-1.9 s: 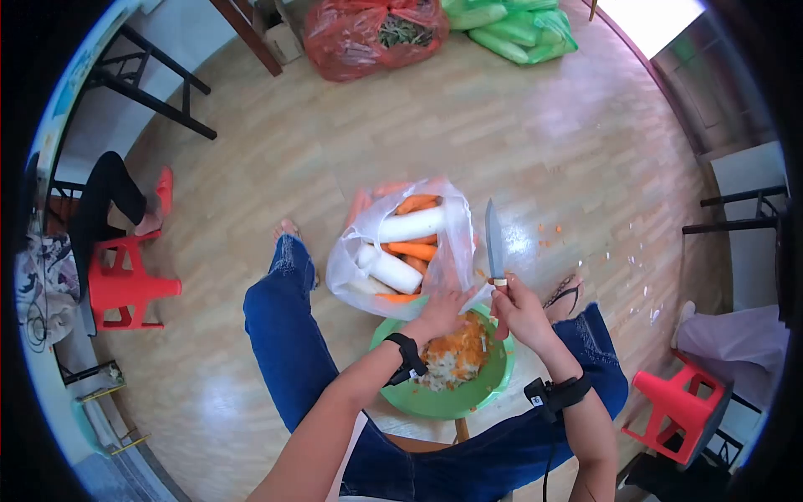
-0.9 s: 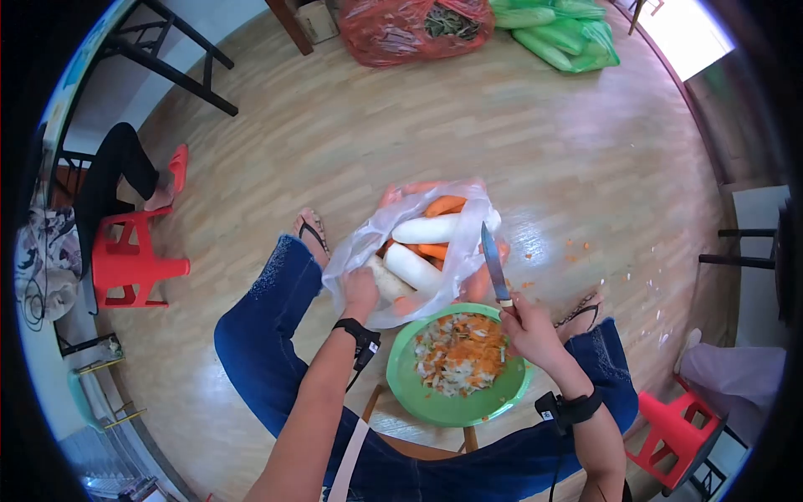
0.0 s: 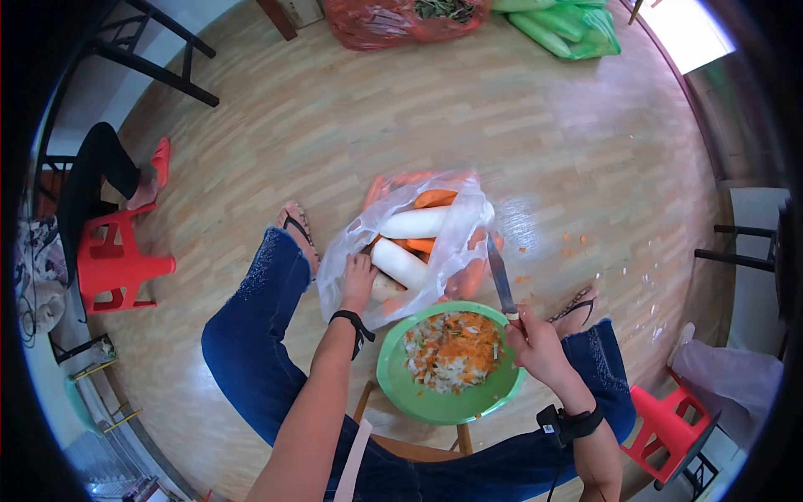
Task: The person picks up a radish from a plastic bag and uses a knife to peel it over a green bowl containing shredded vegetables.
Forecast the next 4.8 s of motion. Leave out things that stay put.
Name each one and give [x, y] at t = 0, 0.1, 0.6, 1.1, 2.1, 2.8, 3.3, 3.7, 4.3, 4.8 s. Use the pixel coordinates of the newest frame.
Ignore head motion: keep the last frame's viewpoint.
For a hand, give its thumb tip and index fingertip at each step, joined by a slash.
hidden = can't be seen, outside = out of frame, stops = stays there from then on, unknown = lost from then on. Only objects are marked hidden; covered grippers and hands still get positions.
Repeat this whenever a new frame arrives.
knife with a reddish handle: [506, 301] [508, 301] [517, 298] [526, 308] [482, 350] [490, 293] [543, 231] [502, 319] [457, 371] [447, 351]
unpeeled white radish: [383, 285] [385, 287] [381, 283] [398, 301] [433, 350] [429, 333] [435, 304] [424, 323] [428, 345] [427, 345]
clear plastic bag of radishes and carrots: [405, 248] [405, 248] [405, 248] [405, 248] [405, 248] [409, 245] [406, 221] stops
left hand: [369, 279]/[371, 267] [370, 277]/[371, 267] [360, 278]/[363, 262] [372, 334]/[383, 335] [431, 354]/[437, 364] [425, 339]/[429, 342] [434, 311]/[436, 311] [419, 327]/[432, 334] [420, 348]/[429, 356] [412, 347]/[427, 354]
right hand: [511, 333]/[512, 316] [513, 331]/[513, 315] [522, 324]/[523, 308] [517, 330]/[515, 323] [475, 361]/[473, 360] [497, 288]/[486, 286] [545, 230]/[534, 229] [497, 324]/[485, 324] [461, 377]/[458, 381] [451, 357]/[456, 364]

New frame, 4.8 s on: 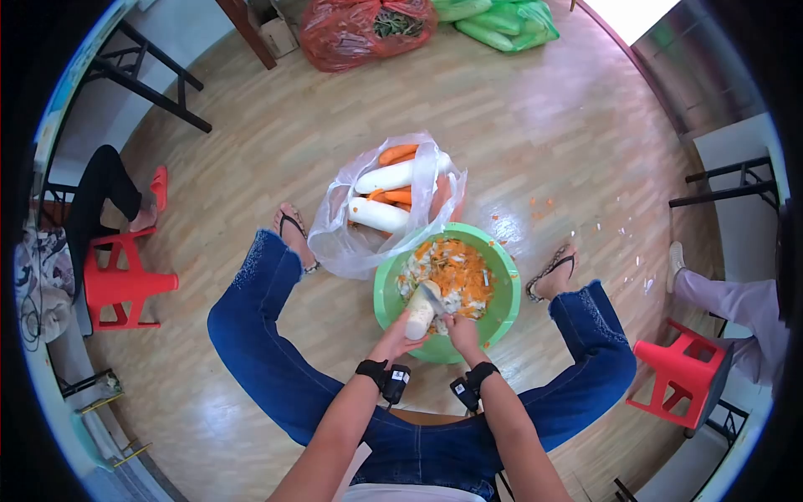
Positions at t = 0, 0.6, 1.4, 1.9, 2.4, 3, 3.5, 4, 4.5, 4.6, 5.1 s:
knife with a reddish handle: [440, 311] [462, 300] [469, 315] [470, 329] [472, 325] [487, 324] [463, 332] hidden hidden hidden hidden
unpeeled white radish: [422, 311] [434, 313] [431, 321] [425, 324] [426, 325] [426, 325] [429, 327] [443, 323] [452, 302] [454, 301] [442, 315]
left hand: [406, 309]/[422, 318] [431, 303]/[441, 305] [421, 309]/[438, 314] [420, 314]/[433, 317] [421, 316]/[435, 320] [421, 315]/[437, 320] [422, 316]/[436, 321] [439, 326]/[428, 318] [446, 371]/[461, 374] [446, 368]/[463, 373] [448, 365]/[490, 367]
right hand: [445, 315]/[451, 324] [468, 315]/[470, 312] [475, 330]/[473, 318] [477, 333]/[469, 342] [480, 327]/[470, 335] [491, 326]/[480, 321] [460, 328]/[453, 337] [455, 314]/[436, 318] [470, 299]/[447, 300] [471, 297]/[445, 297] [460, 305]/[440, 307]

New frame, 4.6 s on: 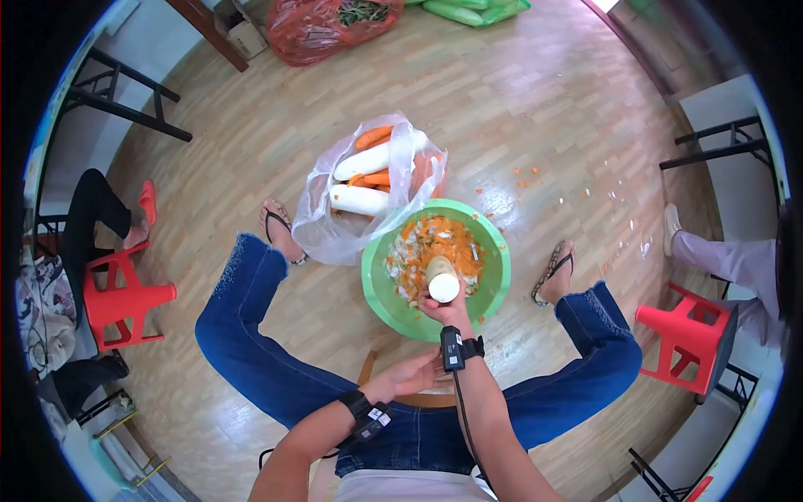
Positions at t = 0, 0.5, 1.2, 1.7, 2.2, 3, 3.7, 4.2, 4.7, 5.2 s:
knife with a reddish handle: hidden hidden hidden [456, 297] [457, 299] [416, 320] [422, 337] [421, 334] [421, 333] [432, 326]
unpeeled white radish: [442, 279] [431, 294] [432, 296] [438, 311] [428, 317] [418, 310] stops
left hand: [436, 348]/[456, 351] [437, 344]/[482, 343] [429, 337]/[480, 345] [418, 289]/[438, 297] [414, 295]/[434, 298] [403, 289]/[430, 295] stops
right hand: [459, 273]/[432, 276] [448, 283]/[429, 286] [448, 285]/[428, 288] [442, 307]/[448, 306] [457, 311]/[460, 303] [437, 335]/[430, 319] [439, 351]/[433, 332] [437, 349]/[432, 330] [439, 348]/[432, 330] [442, 336]/[435, 319]

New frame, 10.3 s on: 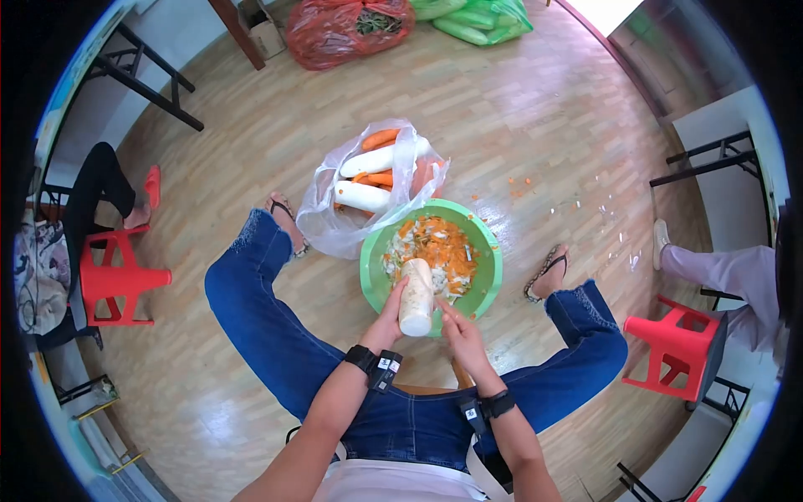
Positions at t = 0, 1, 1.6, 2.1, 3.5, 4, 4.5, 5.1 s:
knife with a reddish handle: [434, 299] [429, 306] [449, 291] [425, 312] [428, 303] [426, 315] [417, 300] [422, 310]
left hand: [406, 277]/[426, 283] [391, 276]/[413, 279] [398, 274]/[421, 280] [400, 276]/[423, 283] [402, 276]/[424, 283] [399, 277]/[423, 282] [386, 278]/[410, 279] [395, 279]/[420, 284]
right hand: [443, 319]/[440, 305] [437, 318]/[432, 308] [456, 309]/[458, 293] [437, 330]/[434, 314] [436, 319]/[435, 305] [437, 333]/[434, 320] [427, 321]/[429, 311] [434, 325]/[432, 313]

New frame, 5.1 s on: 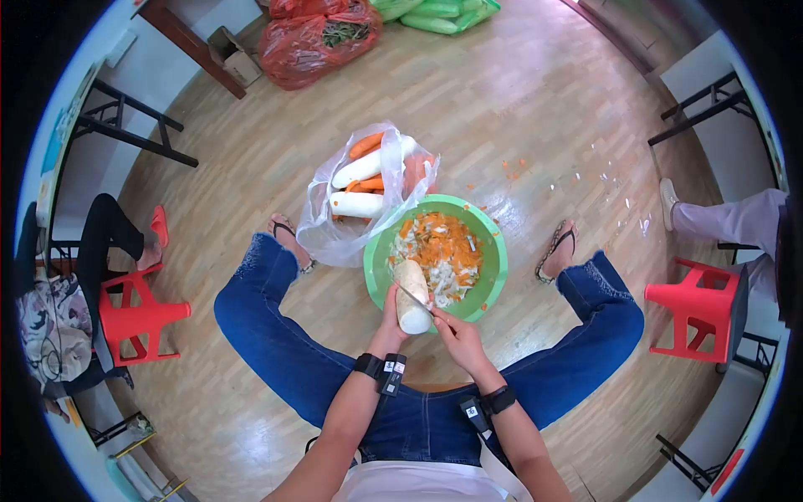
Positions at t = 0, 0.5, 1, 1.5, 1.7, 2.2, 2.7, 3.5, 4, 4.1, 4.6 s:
knife with a reddish handle: [424, 307] [426, 301] [427, 309] [428, 306] [428, 302] [427, 302] [423, 314] [427, 306] [428, 311] [426, 311] [433, 292]

